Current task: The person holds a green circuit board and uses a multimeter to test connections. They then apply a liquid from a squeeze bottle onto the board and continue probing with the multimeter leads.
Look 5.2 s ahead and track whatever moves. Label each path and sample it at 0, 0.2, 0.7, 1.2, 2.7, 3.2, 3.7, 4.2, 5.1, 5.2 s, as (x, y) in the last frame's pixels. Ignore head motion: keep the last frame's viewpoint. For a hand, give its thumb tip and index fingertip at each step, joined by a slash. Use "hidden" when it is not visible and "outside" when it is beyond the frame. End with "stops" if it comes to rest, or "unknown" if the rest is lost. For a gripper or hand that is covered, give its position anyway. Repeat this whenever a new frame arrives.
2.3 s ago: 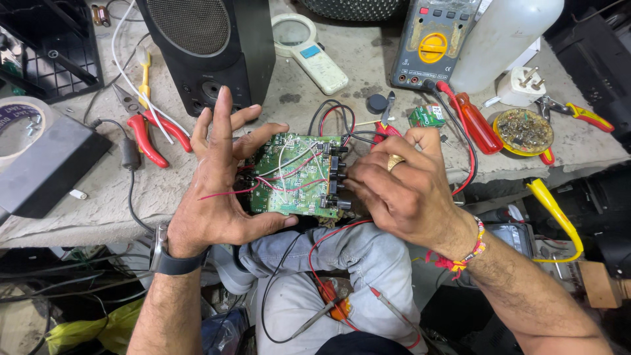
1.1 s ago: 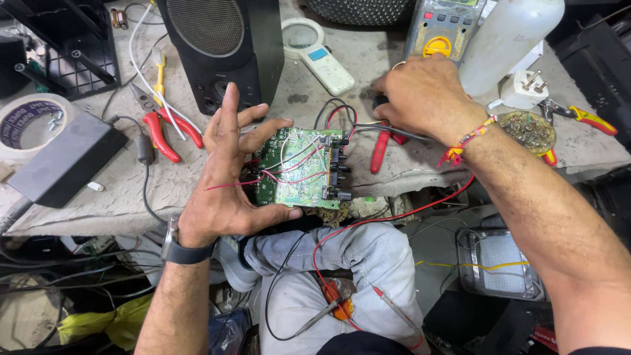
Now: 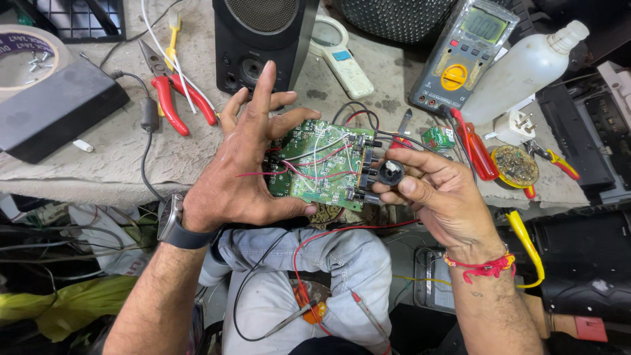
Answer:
large round black knob: (390, 172) (386, 171) (382, 172) (387, 171) hidden hidden hidden (367, 169) (376, 160) (376, 160)
small white plastic insert: (392, 167) (387, 166) (380, 166) (383, 167) hidden hidden (421, 129) hidden hidden hidden
right hand: (404, 181)/(391, 154) (399, 182)/(388, 153) (394, 181)/(379, 155) (404, 177)/(378, 155) (374, 171)/(376, 159) (374, 166)/(384, 154) (416, 130)/(427, 110) (376, 186)/(382, 159) (375, 178)/(378, 138) (373, 179)/(377, 140)

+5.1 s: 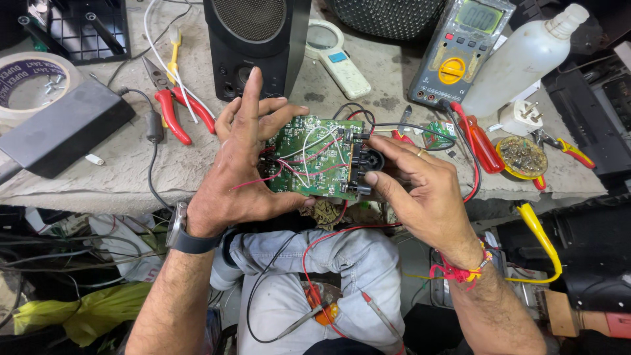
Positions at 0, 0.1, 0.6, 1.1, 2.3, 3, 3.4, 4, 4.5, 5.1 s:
left hand: (311, 204)/(254, 75) (311, 203)/(256, 76) (312, 200)/(266, 82) (310, 202)/(270, 85) (311, 206)/(269, 84) (312, 208)/(277, 85) (312, 208)/(274, 83) stops
right hand: (371, 177)/(372, 138) (370, 179)/(371, 140) (370, 181)/(371, 142) (379, 179)/(376, 146) (375, 180)/(378, 144) (373, 180)/(373, 153) (373, 175)/(374, 154) (390, 162)/(385, 150) (378, 174)/(374, 156) (377, 175)/(378, 152)

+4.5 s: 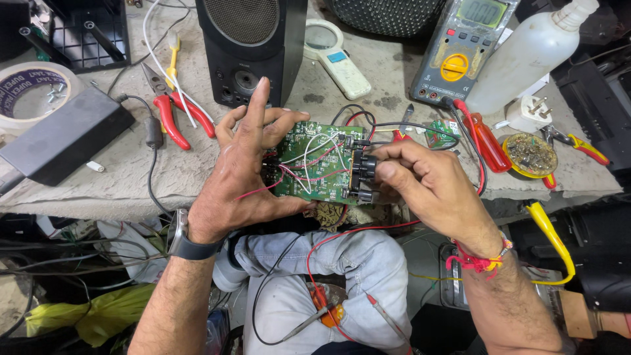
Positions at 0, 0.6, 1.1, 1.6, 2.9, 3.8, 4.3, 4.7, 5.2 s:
right hand: (378, 175)/(373, 156) (376, 176)/(377, 152) (377, 162)/(394, 188) (370, 183)/(376, 158) (371, 181)/(380, 170) (381, 178)/(379, 164) (374, 176)/(378, 165) (371, 175)/(379, 169) (374, 182)/(377, 152)

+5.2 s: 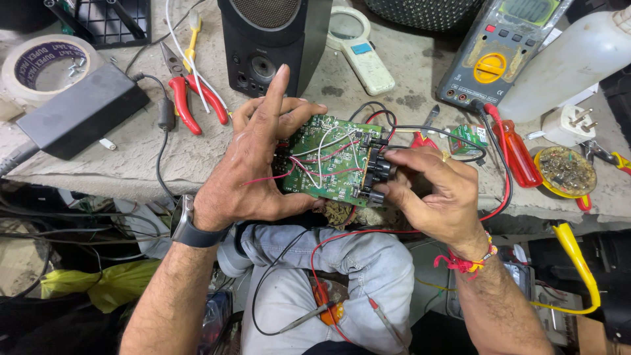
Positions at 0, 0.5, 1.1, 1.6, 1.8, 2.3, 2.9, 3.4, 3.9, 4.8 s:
left hand: (318, 204)/(285, 73) (323, 212)/(291, 75) (323, 209)/(285, 73) (318, 212)/(282, 72) (317, 212)/(283, 72) (317, 212)/(279, 71) stops
right hand: (387, 183)/(392, 153) (384, 184)/(393, 157) (387, 188)/(395, 154) (384, 184)/(390, 159) (385, 180)/(390, 154) (382, 181)/(389, 156) (387, 175)/(391, 153) (386, 175)/(394, 157) (391, 166)/(399, 172) (415, 158)/(398, 172)

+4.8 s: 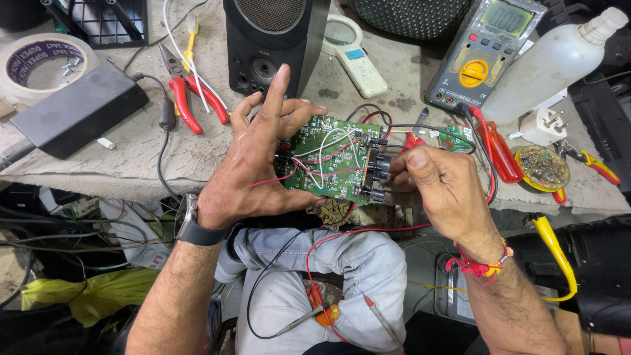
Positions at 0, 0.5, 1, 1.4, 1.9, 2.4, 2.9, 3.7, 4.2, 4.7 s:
left hand: (320, 206)/(286, 73) (317, 203)/(290, 73) (320, 207)/(303, 87) (321, 209)/(295, 82) (323, 210)/(292, 81) (323, 209)/(289, 78) (325, 209)/(288, 79) (325, 210)/(289, 76) (330, 215)/(292, 81) (331, 212)/(292, 84)
right hand: (414, 155)/(396, 170) (395, 167)/(398, 173) (393, 186)/(398, 160) (386, 182)/(396, 158) (391, 177)/(394, 159) (387, 178)/(391, 155) (387, 180)/(394, 159) (445, 296)/(424, 291) (431, 345)/(404, 322) (408, 339)/(384, 314)

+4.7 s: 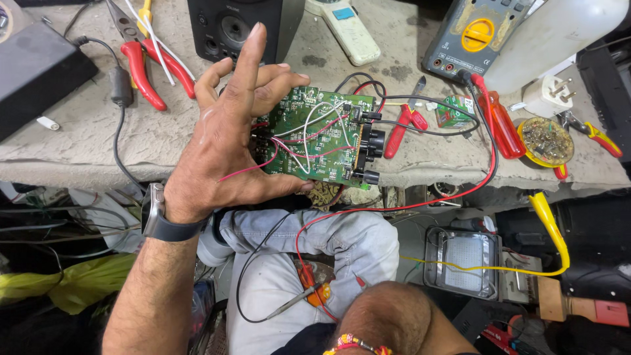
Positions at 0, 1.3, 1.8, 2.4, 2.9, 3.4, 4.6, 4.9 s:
right hand: (391, 341)/(365, 308) (371, 186)/(378, 173) (371, 190)/(383, 166) (370, 180)/(381, 174) (376, 173)/(381, 188) (369, 182)/(382, 173) (368, 184)/(378, 170) (371, 181)/(385, 164)

